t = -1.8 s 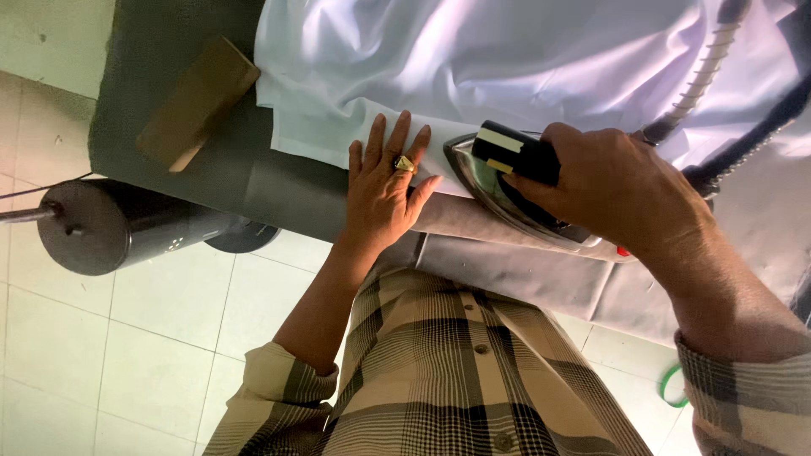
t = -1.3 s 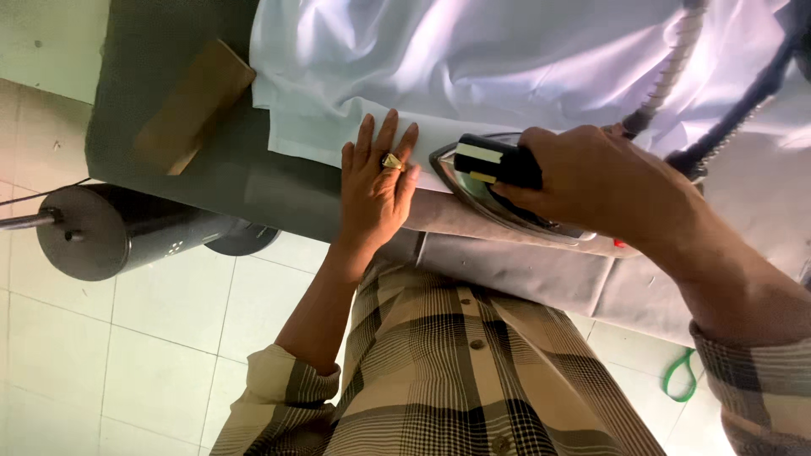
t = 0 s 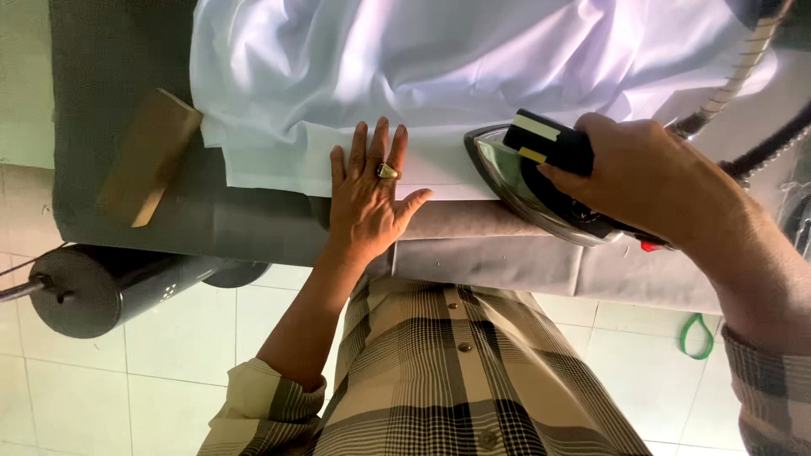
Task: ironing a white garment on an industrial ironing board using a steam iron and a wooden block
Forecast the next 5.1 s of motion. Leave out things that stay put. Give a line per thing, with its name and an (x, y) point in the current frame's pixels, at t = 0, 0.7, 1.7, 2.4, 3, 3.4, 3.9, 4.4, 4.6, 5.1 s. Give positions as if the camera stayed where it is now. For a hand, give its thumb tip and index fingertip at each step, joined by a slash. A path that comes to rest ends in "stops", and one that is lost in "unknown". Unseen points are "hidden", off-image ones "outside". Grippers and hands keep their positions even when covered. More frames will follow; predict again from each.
steam iron with black handle: (558, 184) (559, 185) (563, 183) (585, 182) (637, 164) (655, 160) (686, 176) (703, 212) (719, 197) (763, 138)
wooden block: (151, 157) (151, 157) (164, 138) (395, 185) (454, 169) (473, 159) (506, 143) (545, 134) (557, 134) (598, 150)
left hand: (430, 193)/(402, 132) (414, 198)/(387, 137) (188, 159)/(154, 121) (421, 224)/(446, 189) (483, 206)/(505, 165) (503, 193)/(522, 149) (533, 180)/(552, 138) (571, 173)/(590, 131) (587, 173)/(603, 129) (617, 188)/(661, 142)
right hand: (544, 168)/(590, 159) (548, 169)/(596, 160) (554, 173)/(597, 172) (564, 172)/(597, 172) (629, 136)/(657, 141) (648, 131)/(679, 145) (680, 149)/(705, 176) (696, 196)/(708, 208) (715, 180)/(738, 193) (770, 179)/(754, 169)

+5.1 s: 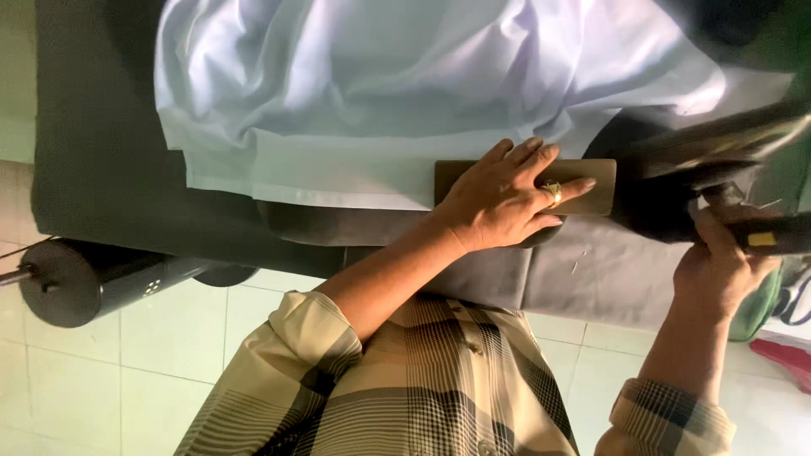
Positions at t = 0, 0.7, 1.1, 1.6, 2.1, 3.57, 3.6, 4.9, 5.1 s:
steam iron with black handle: (703, 177) (706, 144) (700, 138) (667, 142) (667, 142) (450, 215) (435, 213) (312, 204) (314, 201)
wooden block: (526, 187) (536, 194) (354, 134) (82, 162) (77, 180) stops
white garment: (405, 91) (405, 91) (405, 91) (405, 91) (437, 101) (433, 94) (431, 92) (401, 93) (401, 93)
left hand: (556, 220)/(591, 181) (562, 224)/(601, 198) (374, 170)/(372, 149) (113, 161)/(92, 141) (380, 241)/(352, 186) (234, 171)/(197, 158) (232, 172)/(201, 158) (258, 177)/(273, 135) (258, 178)/(277, 137)
right hand: (710, 217)/(695, 207) (726, 195)/(769, 167) (732, 206)/(786, 162) (611, 218)/(612, 209) (638, 201)/(647, 212) (453, 216)/(484, 205) (438, 215)/(466, 202) (281, 215)/(326, 198) (286, 218)/(329, 194)

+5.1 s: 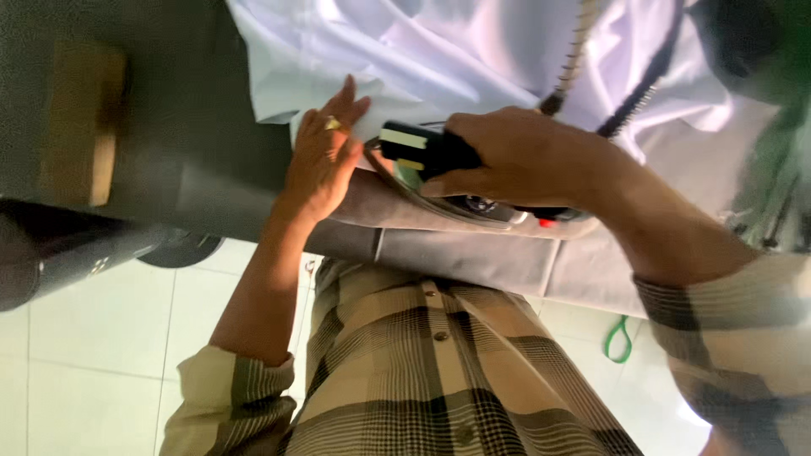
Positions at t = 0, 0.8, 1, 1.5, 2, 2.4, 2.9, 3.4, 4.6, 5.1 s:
steam iron with black handle: (456, 175) (474, 180) (482, 186) (498, 190) (469, 185) (468, 185) (474, 186) stops
left hand: (354, 144)/(371, 100) (382, 169)/(373, 104) (381, 161)/(388, 117) (371, 151)/(381, 121) (366, 149)/(375, 119) (364, 153)/(365, 119) (395, 193)/(368, 135) stops
right hand: (425, 191)/(461, 169) (427, 192)/(461, 167) (449, 203)/(481, 188) (475, 207)/(509, 188) (448, 200)/(488, 176) (445, 200)/(490, 180) (442, 199)/(491, 186) (446, 200)/(496, 179) stops

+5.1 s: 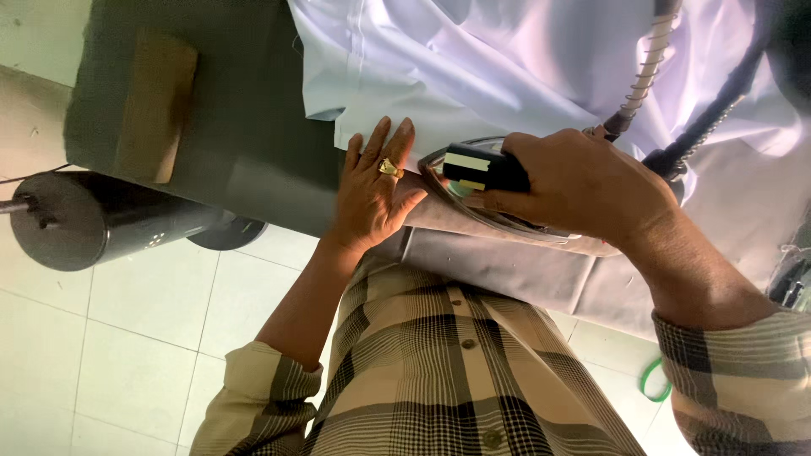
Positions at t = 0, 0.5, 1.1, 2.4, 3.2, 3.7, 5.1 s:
steam iron with black handle: (509, 187) (510, 187) (511, 186) (642, 203) (691, 210) (670, 200) (547, 175)
left hand: (423, 191)/(412, 132) (424, 194)/(414, 132) (428, 190)/(413, 135) (475, 191)/(476, 125) (481, 190)/(479, 125) (476, 193)/(477, 128) (416, 216)/(427, 155)
right hand: (472, 201)/(530, 188) (470, 201)/(528, 181) (476, 205)/(523, 187) (656, 197)/(669, 198) (720, 196)/(736, 189) (687, 227)/(694, 207) (529, 184)/(556, 177)

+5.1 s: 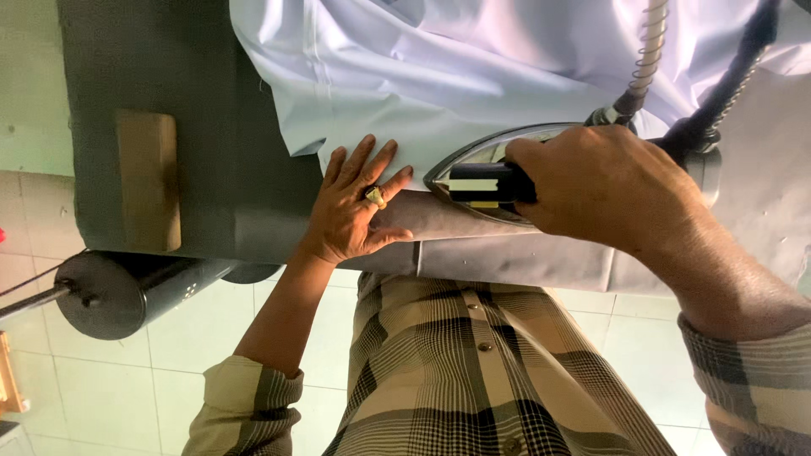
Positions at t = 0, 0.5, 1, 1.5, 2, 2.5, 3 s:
steam iron with black handle: (532, 175) (520, 183) (561, 174) (632, 190) (708, 188) (780, 217) outside
wooden block: (150, 180) (150, 180) (181, 157) (411, 169) (442, 179) (535, 180) (624, 189)
left hand: (412, 237)/(410, 172) (209, 153)/(156, 130) (187, 142)/(169, 115) (427, 207)/(448, 152) (474, 221)/(516, 171) (561, 225)/(614, 177) (637, 226)/(706, 184)
right hand: (514, 189)/(543, 174) (517, 190)/(546, 181) (513, 195)/(546, 188) (575, 201)/(584, 199) (658, 198)/(668, 208) (747, 223)/(735, 209) outside/(805, 254)

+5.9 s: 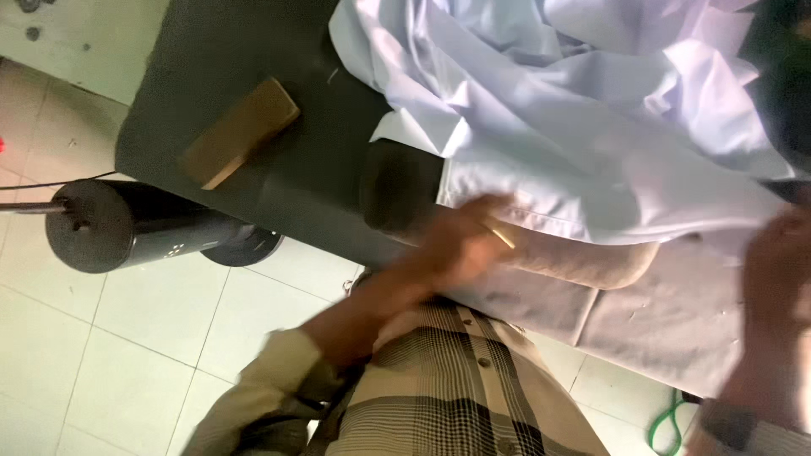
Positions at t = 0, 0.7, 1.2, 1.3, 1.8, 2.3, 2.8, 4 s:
steam iron with black handle: hidden (803, 224) (803, 224) (803, 224) (803, 224) (803, 224) (803, 224) (731, 262)
white garment: (558, 114) (550, 124) (548, 150) (543, 149) (570, 119) (581, 138) (569, 141) (592, 153)
left hand: (496, 240)/(511, 216) (357, 158)/(329, 120) (430, 131)/(394, 134) (435, 129)/(409, 135) (478, 135)/(485, 93) (492, 253)/(522, 201) (496, 254)/(522, 198) (530, 256)/(552, 197)
right hand: (760, 208)/(773, 201) (574, 260)/(615, 210) (601, 155)/(656, 116) (611, 143)/(661, 113) (648, 178)/(691, 125) (673, 272)/(699, 233) (675, 286)/(695, 257) (732, 237)/(770, 238)

